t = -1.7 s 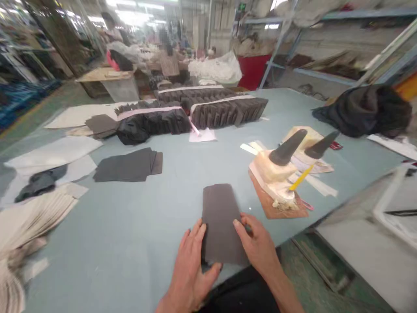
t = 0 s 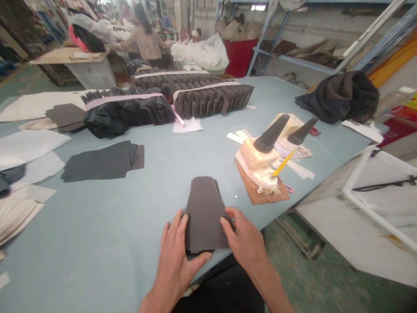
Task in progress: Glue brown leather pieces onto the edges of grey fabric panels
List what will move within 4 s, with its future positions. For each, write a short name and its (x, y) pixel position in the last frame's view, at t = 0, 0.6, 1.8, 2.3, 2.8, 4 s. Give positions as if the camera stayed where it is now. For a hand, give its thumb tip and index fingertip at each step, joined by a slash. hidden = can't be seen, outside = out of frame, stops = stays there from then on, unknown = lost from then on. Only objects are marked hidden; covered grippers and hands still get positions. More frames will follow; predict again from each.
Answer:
stack of brown leather pieces: (206, 215) (204, 216) (194, 221) (193, 221) (192, 224) (194, 220)
left hand: (202, 246)/(187, 216) (194, 248)/(181, 212) (175, 227)/(172, 210) (174, 225)/(170, 209) (190, 196)/(190, 196) (157, 216)/(162, 210)
right hand: (226, 218)/(225, 213) (230, 233)/(226, 241) (209, 247)/(208, 262) (210, 238)/(209, 251) (217, 223)/(213, 217) (209, 249)/(205, 259)

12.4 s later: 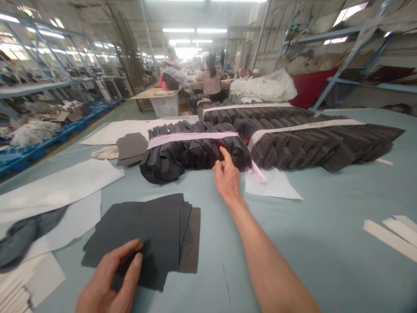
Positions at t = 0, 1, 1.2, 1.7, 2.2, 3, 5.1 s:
left hand: (137, 260)/(134, 247) (138, 261)/(137, 247) (138, 262)/(138, 249) (140, 260)/(141, 248) (128, 239)/(132, 234) (146, 175)/(152, 170) (135, 165)/(133, 158)
right hand: (217, 162)/(219, 149) (209, 166)/(220, 153) (209, 167)/(219, 153) (211, 167)/(218, 156) (191, 178)/(191, 182) (190, 181)/(192, 188) (190, 183)/(192, 189)

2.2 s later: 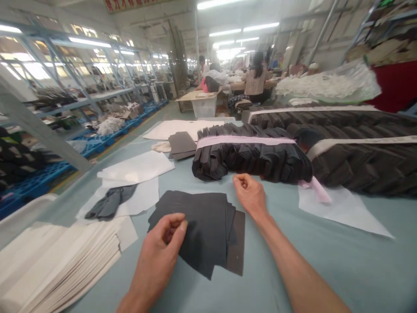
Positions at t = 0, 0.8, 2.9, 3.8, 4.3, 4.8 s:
left hand: (187, 220)/(186, 217) (196, 168)/(200, 165) (184, 158)/(183, 151) (191, 232)/(194, 201) (196, 169)/(196, 162) (201, 170)/(200, 166)

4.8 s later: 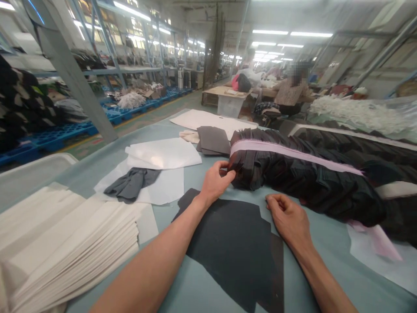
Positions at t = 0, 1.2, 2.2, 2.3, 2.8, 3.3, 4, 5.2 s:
left hand: (233, 172)/(231, 166) (235, 169)/(234, 161) (230, 162)/(225, 167) (230, 162)/(226, 167) (236, 172)/(232, 168) (243, 173)/(236, 161) (230, 159)/(224, 166) (232, 164)/(225, 164)
right hand: (269, 197)/(267, 203) (269, 196)/(267, 203) (249, 195)/(249, 187) (241, 193)/(239, 182) (238, 187)/(239, 179) (241, 192)/(238, 184) (239, 191)/(238, 180) (235, 187)/(232, 176)

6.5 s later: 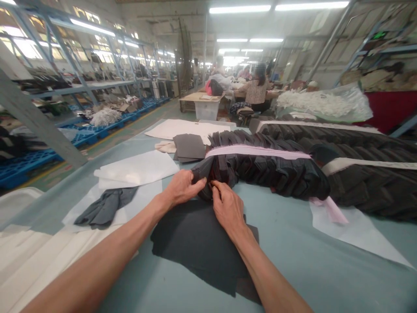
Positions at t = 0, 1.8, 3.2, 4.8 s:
stack of dark grey fabric panels: (204, 170) hidden hidden outside
right hand: (216, 188)/(211, 183) outside/(194, 289) unknown

